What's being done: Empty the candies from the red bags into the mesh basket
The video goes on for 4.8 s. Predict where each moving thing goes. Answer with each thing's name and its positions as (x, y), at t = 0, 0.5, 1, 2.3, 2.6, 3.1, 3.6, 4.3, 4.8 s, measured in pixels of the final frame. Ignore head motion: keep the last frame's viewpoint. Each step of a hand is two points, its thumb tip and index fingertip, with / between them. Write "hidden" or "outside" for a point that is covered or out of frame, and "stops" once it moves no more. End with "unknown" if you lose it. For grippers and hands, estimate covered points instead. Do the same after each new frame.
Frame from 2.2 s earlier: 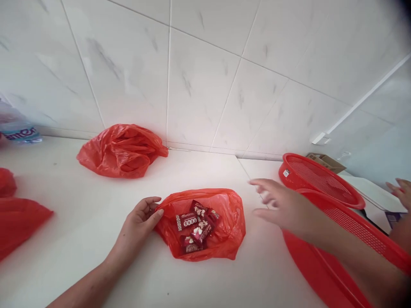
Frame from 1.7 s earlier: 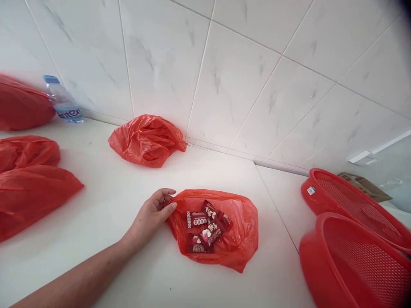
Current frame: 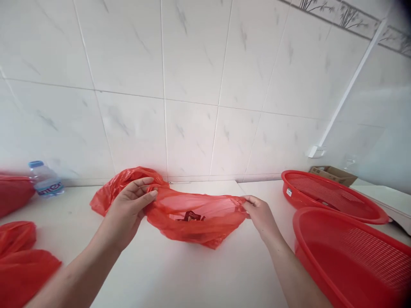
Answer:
red plastic bag with candies: (196, 218) (201, 210) (194, 226) (193, 210) (193, 216) (196, 219) (194, 221) (196, 229) (194, 233)
left hand: (157, 190)/(153, 181) (172, 156)/(166, 142) (167, 252)/(168, 214) unknown
right hand: (243, 203)/(238, 201) (253, 176)/(253, 181) (242, 197)/(232, 179) (208, 200)/(202, 199) (202, 202)/(198, 206) (217, 196)/(211, 198) (215, 195)/(207, 206) (200, 205)/(195, 208) (197, 204)/(195, 216)

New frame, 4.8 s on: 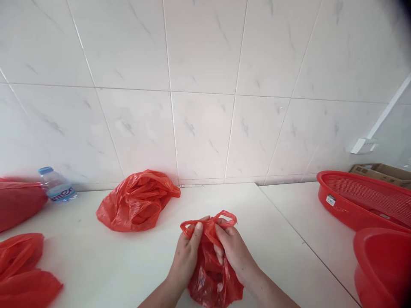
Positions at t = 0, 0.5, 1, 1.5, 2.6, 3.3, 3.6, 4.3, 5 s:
red plastic bag with candies: (212, 265) (208, 267) (209, 265) (212, 267) (233, 264) outside outside hidden hidden
large red bag stuffed with bags: (137, 201) (137, 201) (137, 201) (137, 201) (137, 201) (137, 201) (137, 201) (145, 203) (145, 211)
left hand: (206, 227)/(213, 220) (205, 226)/(210, 234) (202, 225)/(209, 220) (210, 232)/(217, 229) outside (79, 262)/(75, 253) outside (152, 187)/(150, 184) unknown
right hand: (214, 222)/(213, 238) (220, 225)/(203, 232) (212, 235)/(210, 230) (214, 234)/(213, 237) (238, 212)/(236, 213) unknown

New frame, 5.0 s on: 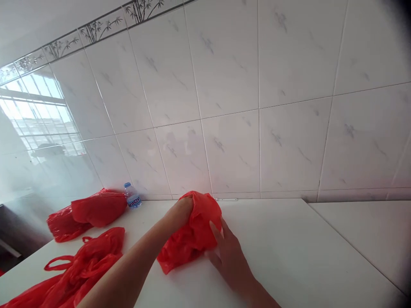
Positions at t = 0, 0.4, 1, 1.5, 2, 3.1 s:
large red bag stuffed with bags: (187, 218) (187, 223) (174, 230) (166, 232) (174, 226) (171, 214)
empty red plastic bag: hidden (144, 224) (171, 247) (192, 265) (232, 257) (249, 241)
right hand: (212, 249)/(213, 225) (218, 229)/(213, 236) (214, 234)/(212, 226) (210, 235)/(213, 224) (242, 246)/(243, 225) (268, 261)/(264, 234)

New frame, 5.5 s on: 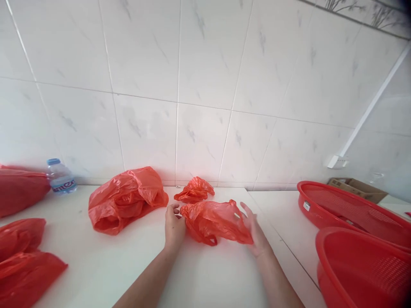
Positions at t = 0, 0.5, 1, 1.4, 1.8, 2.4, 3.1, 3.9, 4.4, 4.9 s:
empty red plastic bag: (215, 222) (205, 231) (211, 222) (207, 231) (206, 251) (207, 265) (205, 273) (199, 261) (199, 254) (205, 252)
left hand: (189, 213)/(183, 207) (196, 221)/(192, 215) (181, 220)/(179, 218) (171, 223)/(172, 223) (166, 250)/(158, 230) (191, 253)/(203, 235) (184, 293)/(214, 271) (178, 246)/(174, 228) (188, 278)/(202, 270) (194, 284)/(194, 299)
right hand: (251, 211)/(240, 205) (213, 227)/(214, 226) (240, 214)/(238, 217) (245, 214)/(240, 215) (256, 210)/(256, 206) (225, 285)/(211, 265) (221, 239)/(218, 232) (213, 246)/(216, 242) (205, 260)/(211, 243) (216, 250)/(218, 240)

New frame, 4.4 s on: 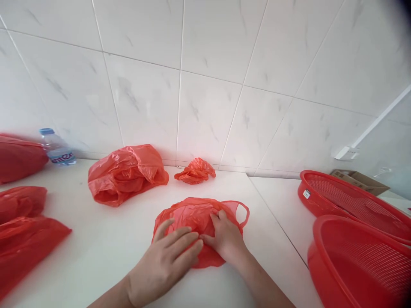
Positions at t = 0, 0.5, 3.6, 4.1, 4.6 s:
empty red plastic bag: (198, 229) (204, 228) hidden (199, 231) (205, 235)
left hand: (187, 250)/(200, 244) (192, 255)/(192, 267) unknown
right hand: (203, 235)/(209, 220) (214, 227)/(216, 219) unknown

